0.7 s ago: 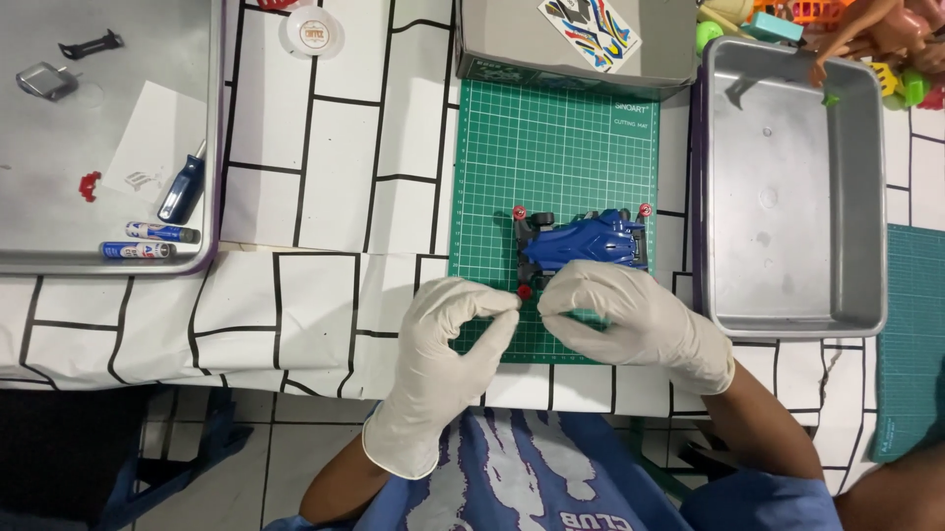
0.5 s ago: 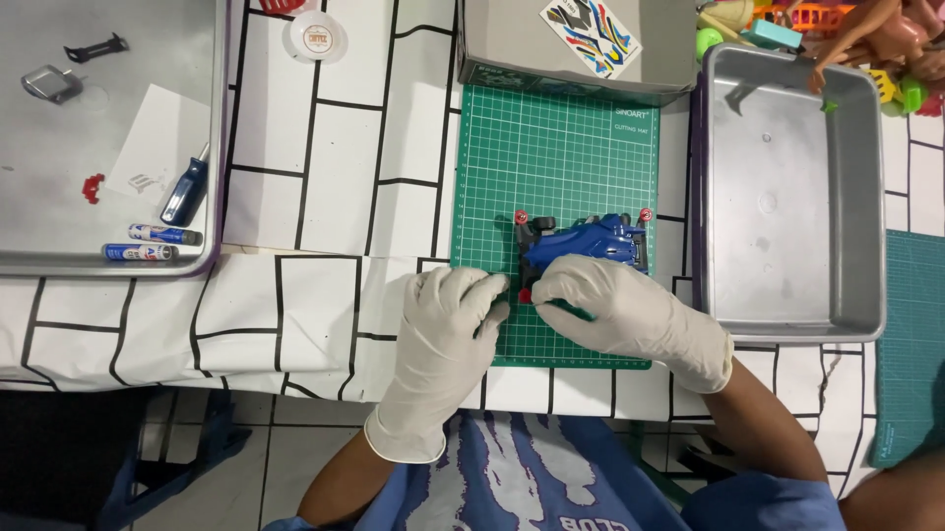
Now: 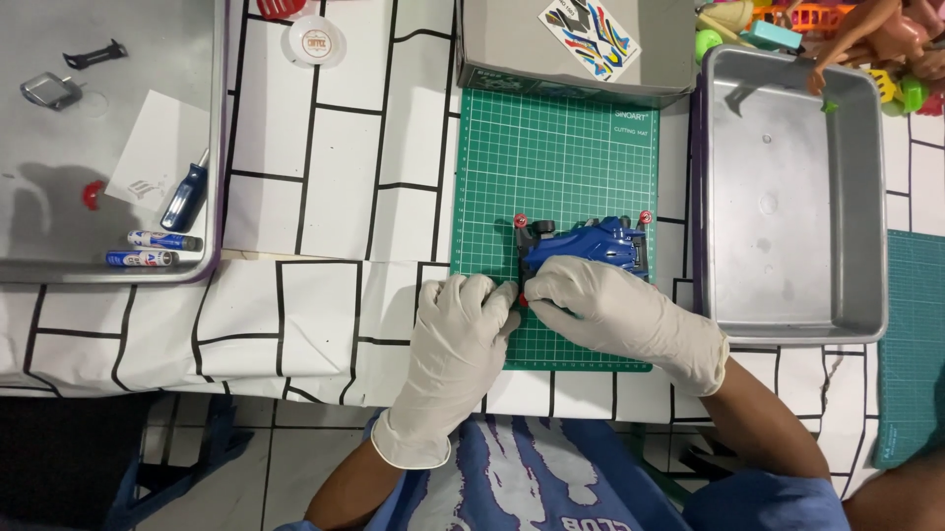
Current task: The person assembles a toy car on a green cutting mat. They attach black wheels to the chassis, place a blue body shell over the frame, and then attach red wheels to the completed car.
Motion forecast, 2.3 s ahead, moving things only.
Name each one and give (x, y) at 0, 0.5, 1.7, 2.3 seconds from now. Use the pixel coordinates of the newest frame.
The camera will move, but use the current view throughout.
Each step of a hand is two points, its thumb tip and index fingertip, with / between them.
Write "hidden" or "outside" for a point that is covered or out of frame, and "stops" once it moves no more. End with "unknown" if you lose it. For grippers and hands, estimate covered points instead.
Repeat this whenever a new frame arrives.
right hand: (533, 303)/(532, 301) (521, 304)/(534, 298) (527, 314)/(543, 304) (539, 293)/(553, 311)

